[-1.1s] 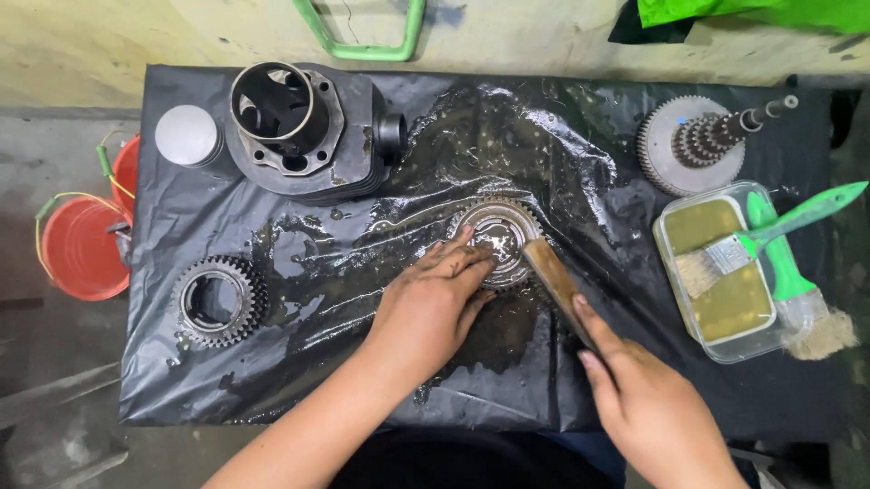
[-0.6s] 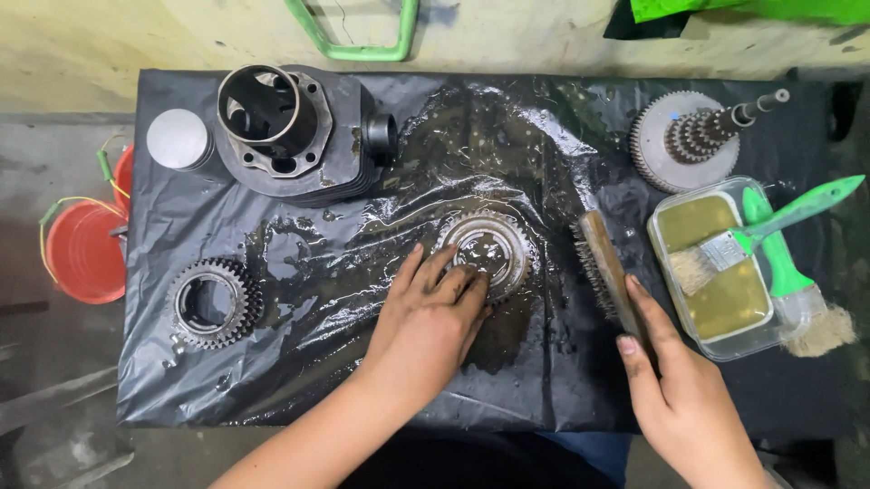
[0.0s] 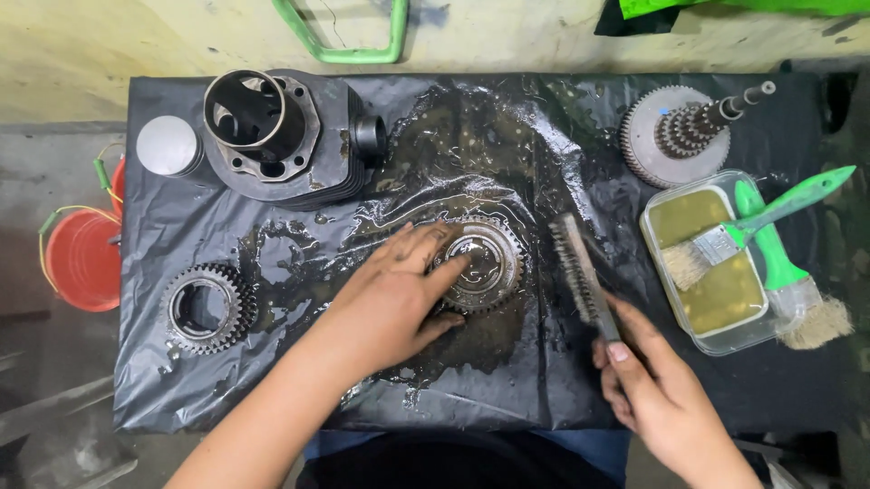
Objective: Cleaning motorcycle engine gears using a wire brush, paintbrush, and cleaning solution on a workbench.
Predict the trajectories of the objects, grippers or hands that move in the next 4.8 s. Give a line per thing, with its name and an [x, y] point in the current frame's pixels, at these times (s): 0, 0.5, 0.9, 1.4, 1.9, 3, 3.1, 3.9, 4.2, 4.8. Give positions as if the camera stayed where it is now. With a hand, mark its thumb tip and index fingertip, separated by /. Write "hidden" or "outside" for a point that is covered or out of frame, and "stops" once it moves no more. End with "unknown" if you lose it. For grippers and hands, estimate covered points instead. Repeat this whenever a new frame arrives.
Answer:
wire brush with grey handle: [598, 306] [585, 342] [601, 323] [583, 317] [583, 318] [593, 317] [595, 317] [593, 311] [588, 308] [585, 309]
left hand: [456, 328]/[469, 256] [457, 325]/[485, 228] [462, 325]/[492, 227] [502, 307]/[464, 207] [457, 299]/[447, 252] [448, 226]/[466, 211] [445, 198]/[447, 180] [467, 211]/[465, 211] [437, 196]/[455, 188] [467, 210]/[450, 209]
right hand: [614, 346]/[603, 295] [613, 346]/[569, 320] [625, 334]/[592, 300] [600, 345]/[585, 291] [598, 347]/[584, 295] [609, 349]/[596, 292] [612, 348]/[600, 293] [608, 345]/[596, 291] [603, 340]/[590, 286] [600, 340]/[586, 286]

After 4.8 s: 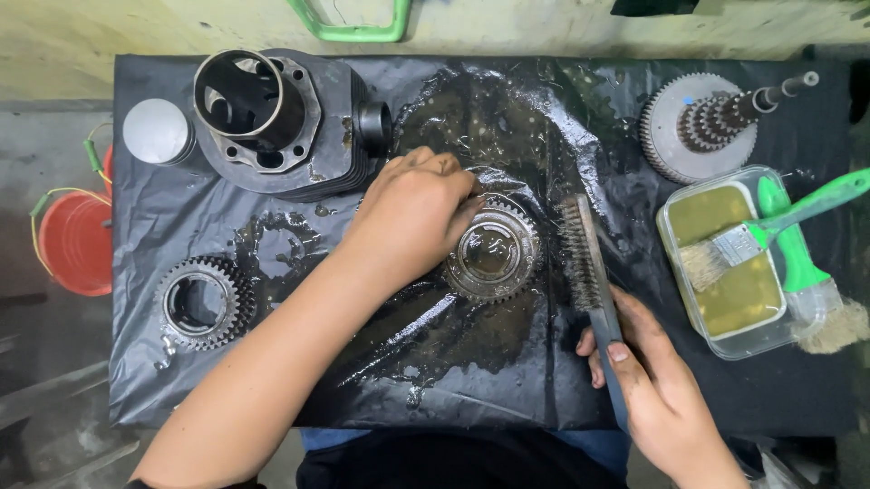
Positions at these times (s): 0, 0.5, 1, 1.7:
left hand: [479, 203]/[460, 202] [475, 179]/[473, 183] [458, 174]/[486, 158] [472, 171]/[457, 170]

